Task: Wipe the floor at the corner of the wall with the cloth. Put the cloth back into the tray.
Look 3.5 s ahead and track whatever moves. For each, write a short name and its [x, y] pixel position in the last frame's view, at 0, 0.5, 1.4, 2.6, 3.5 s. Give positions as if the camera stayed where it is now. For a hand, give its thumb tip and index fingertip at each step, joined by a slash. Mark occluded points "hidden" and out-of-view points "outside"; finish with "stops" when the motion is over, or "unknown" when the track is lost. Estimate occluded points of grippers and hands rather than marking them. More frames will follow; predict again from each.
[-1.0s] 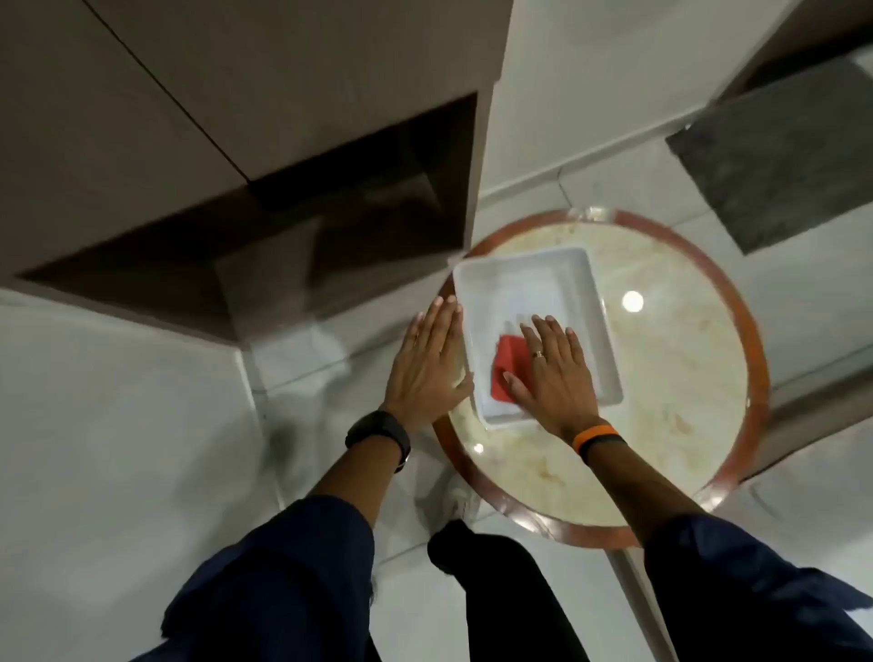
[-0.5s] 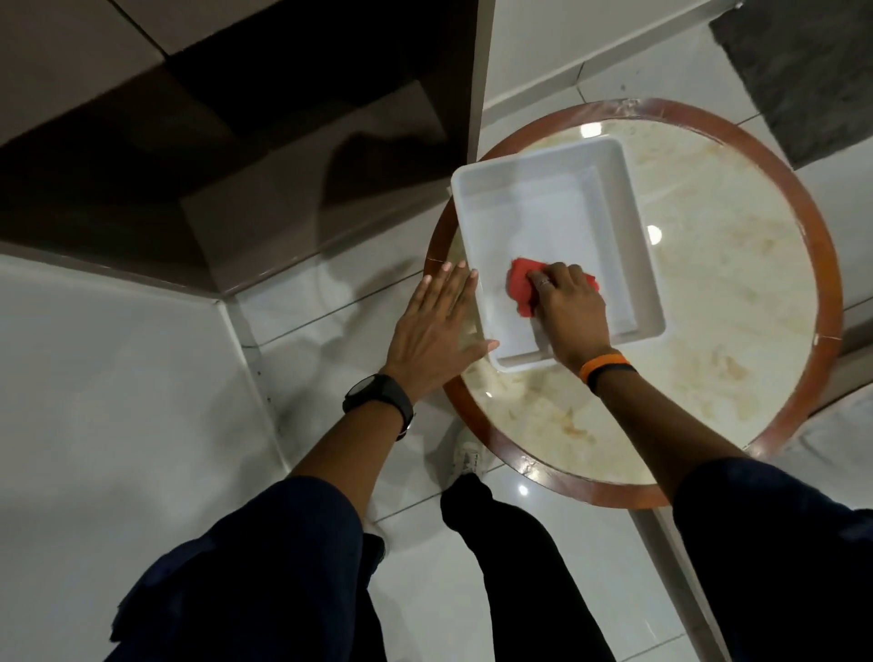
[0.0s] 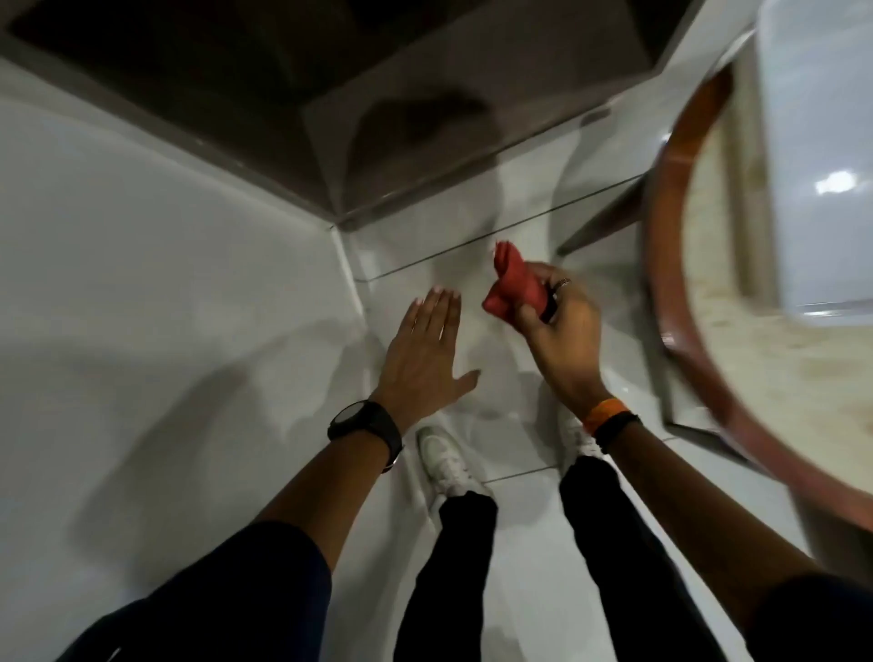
red cloth: [514, 287] [380, 337] [397, 392] [380, 336] [467, 364]
left hand: [481, 369]/[448, 294] [364, 365]/[349, 314] [366, 386]/[358, 336] [364, 375]/[356, 324] [432, 387]/[414, 322]
right hand: [523, 307]/[524, 276] [386, 343]/[386, 324] [392, 391]/[393, 380] [379, 343]/[381, 325] [486, 371]/[483, 343]

